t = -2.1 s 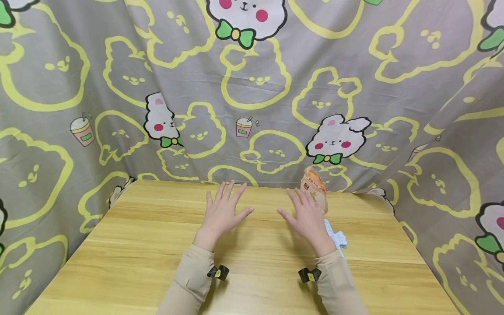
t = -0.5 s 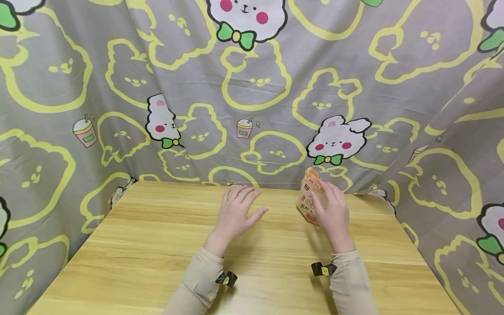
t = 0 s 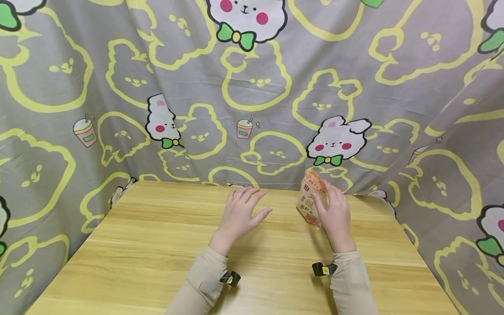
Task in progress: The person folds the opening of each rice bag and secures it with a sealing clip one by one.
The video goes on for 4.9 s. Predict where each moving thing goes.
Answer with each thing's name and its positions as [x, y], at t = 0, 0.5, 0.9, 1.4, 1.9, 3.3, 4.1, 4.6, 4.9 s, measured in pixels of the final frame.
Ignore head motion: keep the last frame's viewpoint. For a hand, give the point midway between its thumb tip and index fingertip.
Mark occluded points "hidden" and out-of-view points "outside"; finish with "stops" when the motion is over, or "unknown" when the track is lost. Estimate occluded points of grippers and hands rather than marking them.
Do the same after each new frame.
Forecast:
small rice bag with orange top: [311, 199] [311, 198] [311, 198] [311, 198] [312, 198] [312, 201] [306, 203] [301, 203] [299, 204]
left hand: [269, 202] [274, 198] [282, 196] [291, 197] [293, 196] [291, 202] stops

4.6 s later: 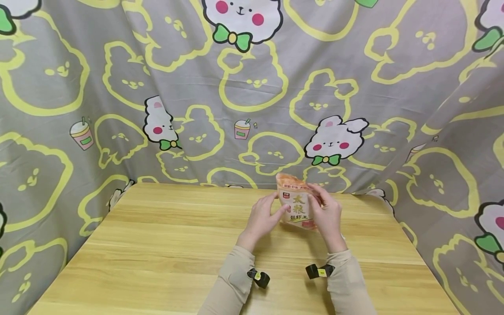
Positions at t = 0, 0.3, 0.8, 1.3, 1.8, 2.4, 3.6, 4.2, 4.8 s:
small rice bag with orange top: [298, 203] [295, 204] [293, 203] [291, 203] [286, 205] [280, 206] [271, 208] [267, 210] [264, 212]
left hand: [286, 200] [285, 200] [282, 199] [281, 197] [276, 198] [272, 197] [263, 199] [258, 203] [254, 207]
right hand: [310, 191] [309, 191] [307, 191] [306, 191] [301, 193] [296, 193] [287, 196] [282, 199] [279, 201]

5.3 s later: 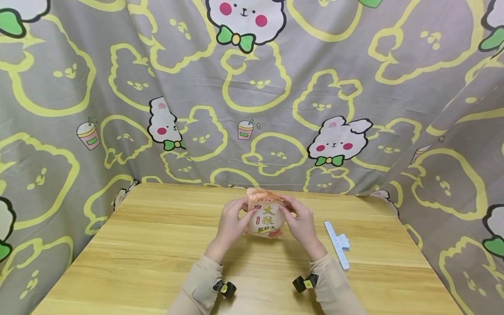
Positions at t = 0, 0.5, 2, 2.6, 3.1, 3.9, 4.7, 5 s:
left hand: [255, 209] [253, 212] [252, 215] [254, 214] [254, 209] [247, 199] [260, 194] [261, 195]

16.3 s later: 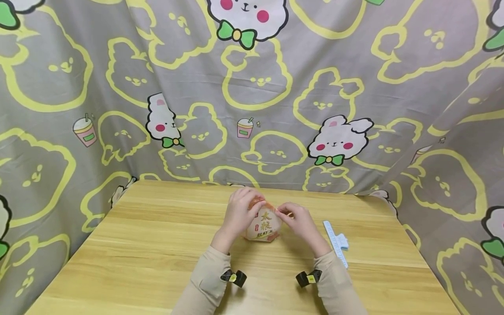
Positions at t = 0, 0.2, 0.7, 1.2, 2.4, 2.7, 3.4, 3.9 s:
right hand: [276, 214] [277, 216] [275, 217] [277, 216] [278, 217] [278, 215] [292, 207] [307, 208]

